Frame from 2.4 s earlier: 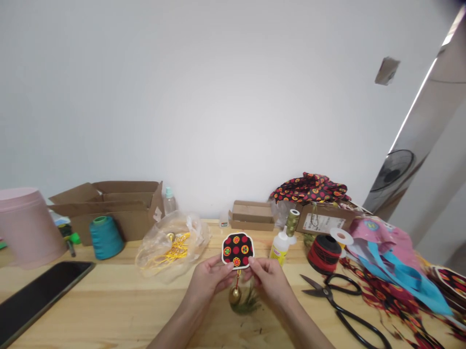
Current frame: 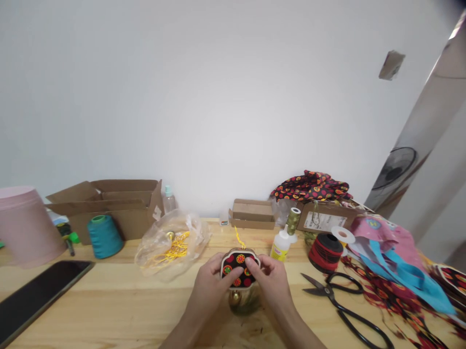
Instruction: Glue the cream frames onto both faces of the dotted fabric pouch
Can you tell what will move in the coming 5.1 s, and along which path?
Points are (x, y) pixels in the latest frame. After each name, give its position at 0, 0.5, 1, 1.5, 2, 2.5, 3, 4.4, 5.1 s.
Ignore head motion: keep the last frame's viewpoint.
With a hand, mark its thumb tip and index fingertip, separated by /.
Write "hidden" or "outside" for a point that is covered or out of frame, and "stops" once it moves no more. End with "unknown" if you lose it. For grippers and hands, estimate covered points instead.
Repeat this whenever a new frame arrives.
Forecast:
dotted fabric pouch with cream frames and tassel: (240, 269) (241, 268) (242, 269) (242, 269) (242, 270) (241, 270) (238, 258) (240, 261) (241, 255)
left hand: (241, 266)/(240, 256) (235, 263)/(239, 259) (239, 270)/(243, 267) (239, 270)/(245, 268) (239, 270)/(245, 267) (230, 252)/(239, 251) (228, 250)/(238, 255) (231, 256)/(238, 262) (240, 262)/(240, 269)
right hand: (246, 258)/(244, 269) (244, 266)/(245, 264) (247, 268)/(244, 264) (247, 270)/(244, 266) (247, 272)/(246, 266) (252, 252)/(246, 258) (250, 254)/(249, 269) (244, 257)/(240, 280) (241, 266)/(246, 286)

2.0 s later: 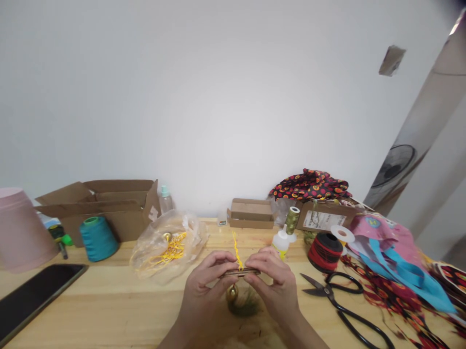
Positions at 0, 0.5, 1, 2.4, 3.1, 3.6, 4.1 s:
dotted fabric pouch with cream frames and tassel: (240, 272) (239, 272) (235, 260) (238, 263) (239, 257) stops
left hand: (237, 273)/(242, 270) (228, 254)/(237, 253) (225, 251)/(235, 256) (229, 258)/(236, 264) (237, 264)/(238, 271) (236, 264)/(236, 262) (240, 274)/(238, 254)
right hand: (244, 274)/(243, 268) (250, 254)/(244, 260) (248, 256)/(247, 271) (242, 259)/(238, 282) (238, 268)/(244, 288) (245, 257)/(250, 278) (251, 258)/(245, 272)

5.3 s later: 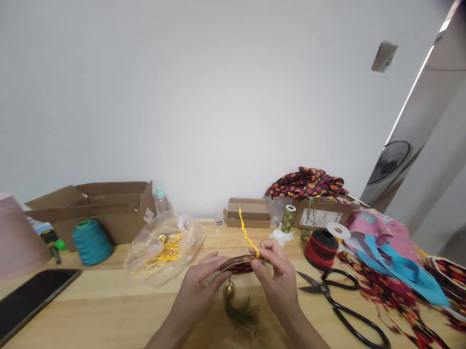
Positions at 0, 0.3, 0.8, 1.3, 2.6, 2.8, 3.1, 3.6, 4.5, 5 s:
dotted fabric pouch with cream frames and tassel: (238, 265) (239, 265) (236, 264) (236, 267) (232, 266) (227, 270) (231, 271) (231, 273) (225, 289) (230, 301)
left hand: (228, 271)/(236, 257) (228, 270)/(235, 255) (225, 271)/(228, 259) (225, 274)/(235, 264) (224, 263)/(226, 275) (222, 259)/(224, 277) (228, 265)/(232, 275) (220, 255)/(229, 281) (217, 257)/(221, 281) (227, 266)/(228, 285)
right hand: (253, 259)/(248, 251) (250, 260)/(246, 263) (252, 252)/(250, 264) (244, 254)/(247, 251) (246, 252)/(241, 249) (240, 256)/(235, 251) (245, 253)/(237, 253) (244, 254)/(237, 253) (236, 263)/(233, 275) (234, 265)/(236, 278)

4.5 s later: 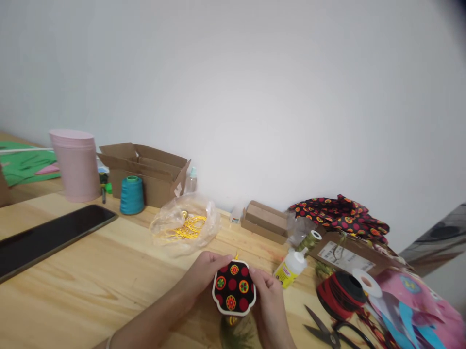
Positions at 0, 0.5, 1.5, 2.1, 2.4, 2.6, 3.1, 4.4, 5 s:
dotted fabric pouch with cream frames and tassel: (234, 288) (236, 302) (233, 282) (241, 265) (240, 262) (239, 259) (240, 247) (241, 245) (248, 252)
left hand: (234, 253)/(231, 277) (242, 266)/(236, 285) (235, 255)/(233, 267) (235, 255)/(239, 264) (235, 254)/(240, 260) (233, 250)/(239, 257) (235, 254)/(237, 244) (234, 252)/(235, 240) (242, 261)/(244, 252)
right hand: (250, 267)/(242, 277) (247, 268)/(245, 282) (253, 265)/(250, 292) (260, 260)/(256, 288) (256, 262)/(249, 289) (247, 267)/(243, 292) (237, 275)/(235, 284) (240, 272)/(233, 285) (253, 265)/(253, 289)

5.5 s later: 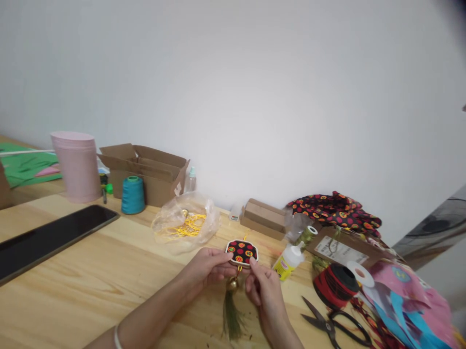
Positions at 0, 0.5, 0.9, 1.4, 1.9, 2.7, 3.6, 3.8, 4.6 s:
dotted fabric pouch with cream frames and tassel: (241, 253) (245, 249) (240, 254) (244, 261) (245, 274) (243, 270) (240, 267) (240, 273) (242, 272)
left hand: (236, 252)/(239, 262) (237, 250)/(240, 255) (232, 244)/(239, 249) (238, 251)/(243, 251) (242, 259)/(248, 252) (241, 261)/(248, 251) (240, 268)/(242, 261) (240, 273)/(243, 268) (239, 272)/(241, 267)
right hand: (252, 257)/(247, 289) (248, 262)/(248, 284) (252, 261)/(250, 280) (261, 256)/(256, 272) unknown

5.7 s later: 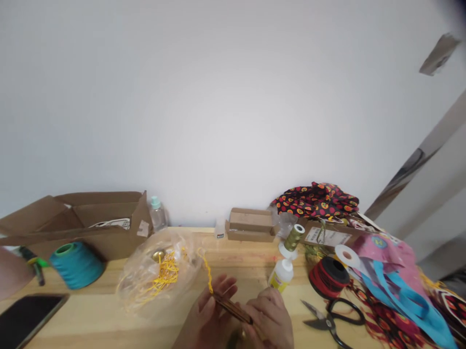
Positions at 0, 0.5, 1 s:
dotted fabric pouch with cream frames and tassel: (232, 307) (216, 308) hidden
left hand: (211, 295)/(217, 278) (200, 287)/(220, 273) (213, 304)/(222, 283)
right hand: (245, 320)/(238, 311) (249, 340)/(244, 305) (195, 329)/(198, 280)

